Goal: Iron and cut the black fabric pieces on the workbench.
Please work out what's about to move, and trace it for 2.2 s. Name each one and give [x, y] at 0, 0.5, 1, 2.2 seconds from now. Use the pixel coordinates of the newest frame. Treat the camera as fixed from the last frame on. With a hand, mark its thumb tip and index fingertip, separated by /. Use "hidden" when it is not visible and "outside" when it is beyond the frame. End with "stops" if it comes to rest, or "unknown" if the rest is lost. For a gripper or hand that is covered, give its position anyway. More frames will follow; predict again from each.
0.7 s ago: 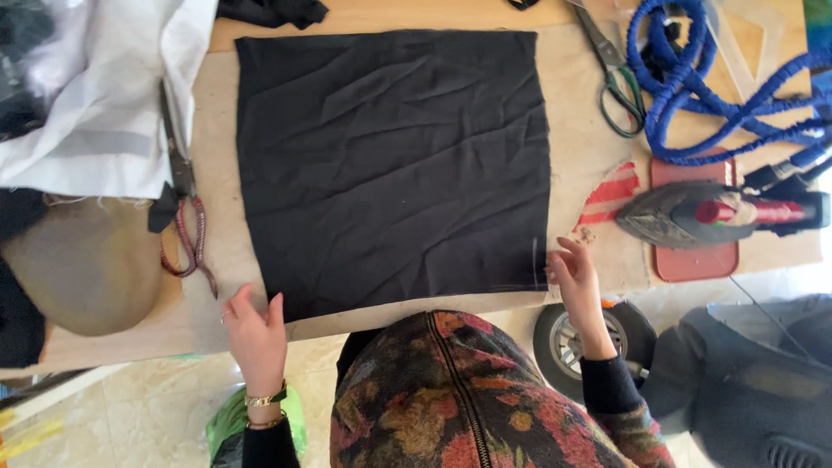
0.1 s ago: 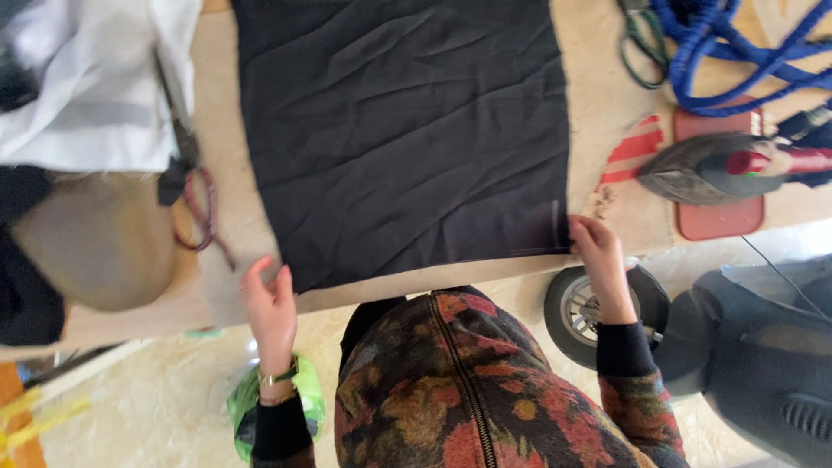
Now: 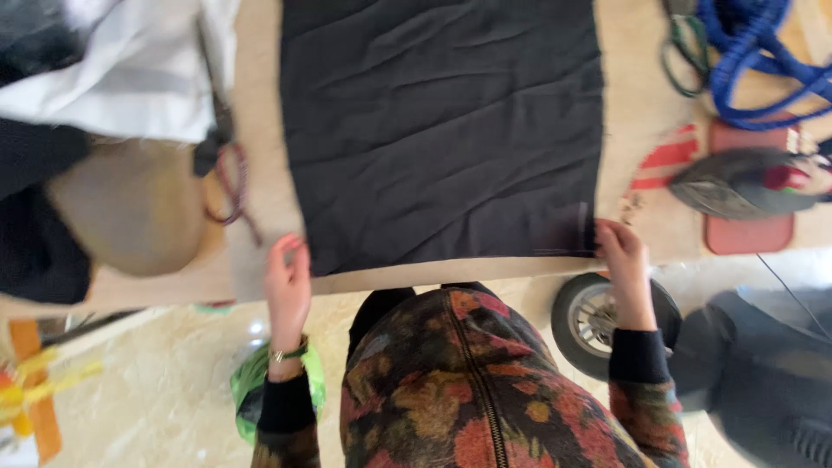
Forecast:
black fabric piece: [445, 114] [454, 122] [408, 100] [408, 100]
left hand: [300, 249]/[297, 237] [304, 240]/[318, 238] [330, 236]/[310, 222] [417, 246]/[406, 223]
right hand: [603, 230]/[596, 222] [616, 217]/[607, 216] [568, 226]/[578, 208] [479, 224]/[481, 200]

